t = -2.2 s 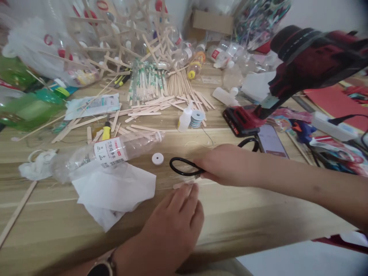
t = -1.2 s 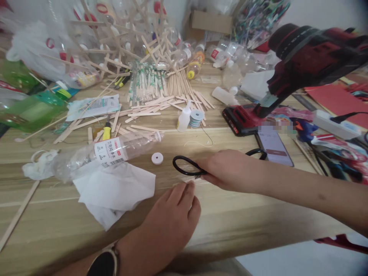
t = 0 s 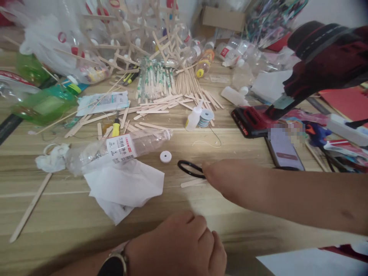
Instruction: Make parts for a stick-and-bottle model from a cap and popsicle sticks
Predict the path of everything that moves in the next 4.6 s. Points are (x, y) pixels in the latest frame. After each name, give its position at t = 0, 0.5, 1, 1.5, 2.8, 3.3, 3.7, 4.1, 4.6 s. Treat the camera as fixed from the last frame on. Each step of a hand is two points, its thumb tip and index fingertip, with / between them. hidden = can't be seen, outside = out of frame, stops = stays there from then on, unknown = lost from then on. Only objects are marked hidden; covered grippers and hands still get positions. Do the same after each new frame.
black-handled scissors: (201, 173) (196, 188) (197, 189) (206, 175) (216, 184) (216, 186) (218, 167) (215, 168) (213, 169)
short wooden popsicle stick: (195, 182) (195, 182) (195, 182) (195, 182) (189, 161) (190, 161) (182, 158) (187, 162) (189, 164)
left hand: (211, 246)/(213, 241) (213, 244)/(213, 237) (215, 243)/(214, 239) (216, 248)/(213, 244) (188, 174)/(194, 171) (197, 168)/(202, 179) (189, 160)/(191, 164) (190, 168)/(193, 174) (189, 173)/(195, 179)
right hand: (223, 182)/(211, 185) (220, 185)/(207, 186) (217, 184)/(206, 185) (223, 183)/(208, 177) (211, 165)/(205, 173) (215, 167)/(202, 174) (209, 165)/(206, 170) (206, 167)/(203, 173) (205, 167)/(204, 178)

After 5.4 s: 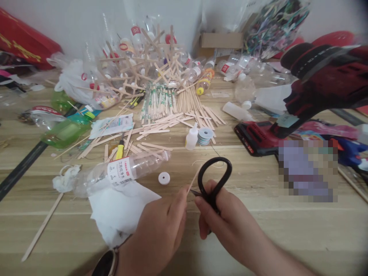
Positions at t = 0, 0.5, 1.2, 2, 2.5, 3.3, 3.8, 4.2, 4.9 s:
black-handled scissors: (210, 199) (211, 201) (211, 210) (216, 210) (212, 202) (207, 209) (210, 202) (210, 203) (209, 218)
left hand: (181, 205)/(192, 186) (183, 207)/(192, 189) (183, 206)/(194, 190) (184, 208)/(197, 185) (185, 210)/(195, 184) (184, 209)/(197, 182) (186, 209)/(198, 182) stops
right hand: (197, 196)/(199, 205) (200, 197)/(197, 205) (204, 198)/(199, 205) (205, 199)/(197, 204) (194, 200)/(199, 209) (204, 201)/(197, 205) (198, 201)/(197, 207) (200, 201)/(197, 208) (202, 204)/(197, 206)

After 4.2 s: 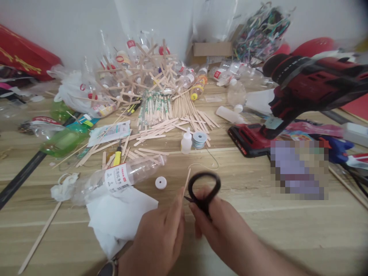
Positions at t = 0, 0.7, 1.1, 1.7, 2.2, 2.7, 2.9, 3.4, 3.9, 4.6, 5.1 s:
black-handled scissors: (204, 205) (203, 219) (202, 217) (207, 207) (204, 205) (205, 203) (204, 205) (204, 204) (203, 209) (203, 205) (203, 204)
left hand: (180, 213)/(190, 184) (181, 214)/(190, 185) (180, 214)/(188, 184) (181, 214)/(190, 183) (181, 213)/(191, 185) (180, 213)/(189, 183) (181, 213)/(189, 182) (179, 213)/(189, 184) (177, 210)/(188, 195) (176, 211)/(185, 200) (176, 212)/(185, 202)

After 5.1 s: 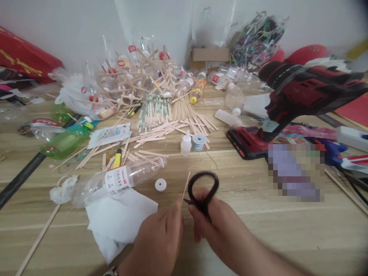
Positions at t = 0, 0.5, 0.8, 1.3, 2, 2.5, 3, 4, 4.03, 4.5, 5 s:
black-handled scissors: (202, 206) (204, 208) (204, 207) (203, 208) (201, 216) (204, 205) (215, 225) (208, 210) stops
short wooden popsicle stick: (184, 194) (185, 194) (185, 195) (185, 194) (185, 195) (184, 193) (185, 202) (183, 200) (183, 201) (179, 194) (183, 198)
left hand: (176, 214)/(184, 204) (176, 214)/(185, 209) (176, 215)/(185, 203) (177, 214)/(184, 207) (178, 214)/(186, 205) (181, 214)/(187, 199) (181, 202)/(183, 233) (180, 202)/(179, 230) (180, 202)/(180, 229) (172, 195)/(177, 200) (172, 208)/(178, 207)
right hand: (190, 207)/(190, 212) (193, 208)/(191, 210) (192, 207)/(190, 212) (192, 206)/(191, 210) (194, 206)/(191, 211) (194, 203)/(188, 204) (197, 212)/(191, 217) (194, 211)/(191, 221) (192, 210)/(191, 221) (191, 208)/(195, 218) (191, 210)/(194, 221)

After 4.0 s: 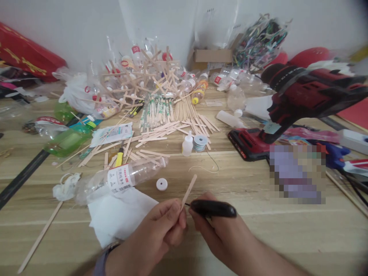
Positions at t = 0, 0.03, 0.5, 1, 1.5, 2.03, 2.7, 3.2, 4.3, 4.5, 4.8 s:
black-handled scissors: (209, 209) (209, 210) (211, 210) (209, 210) (209, 214) (208, 212) (208, 213) (209, 212) (210, 211) (212, 225) (214, 228)
short wooden popsicle stick: (185, 199) (185, 199) (181, 193) (185, 197) (188, 201) (185, 201) (188, 200) (189, 199) (189, 196) stops
left hand: (182, 201)/(181, 229) (182, 201)/(181, 227) (174, 194)/(179, 199) (174, 207)/(179, 206) (173, 209)/(184, 208) (176, 203)/(181, 208) (179, 220)/(188, 224) (179, 221)/(187, 221) (181, 222)/(190, 220) stops
right hand: (196, 210)/(193, 220) (194, 209)/(193, 220) (193, 207)/(197, 217) (192, 209)/(196, 220) (189, 210)/(193, 220) (189, 209)/(192, 220) (189, 210)/(191, 221) (187, 208)/(189, 216) (196, 210)/(196, 218) stops

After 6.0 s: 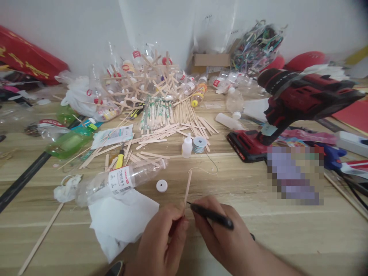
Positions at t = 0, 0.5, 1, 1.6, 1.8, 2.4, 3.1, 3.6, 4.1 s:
black-handled scissors: (212, 215) (208, 209) (208, 210) (210, 209) (208, 207) (206, 207) (205, 206) (213, 227) (212, 211)
left hand: (181, 222)/(187, 218) (181, 223)/(187, 219) (181, 220)/(188, 213) (181, 219)/(191, 202) (182, 216)/(192, 205) (182, 216)/(189, 215) (182, 217)/(190, 210) (184, 222)/(190, 221) (185, 221)/(192, 212)
right hand: (198, 211)/(194, 219) (191, 210)/(196, 218) (186, 205)/(192, 213) (196, 206)/(196, 213) (190, 205)/(197, 216) (187, 207)/(194, 219) (189, 204)/(198, 217) (203, 211)/(194, 213) (198, 208)/(195, 213)

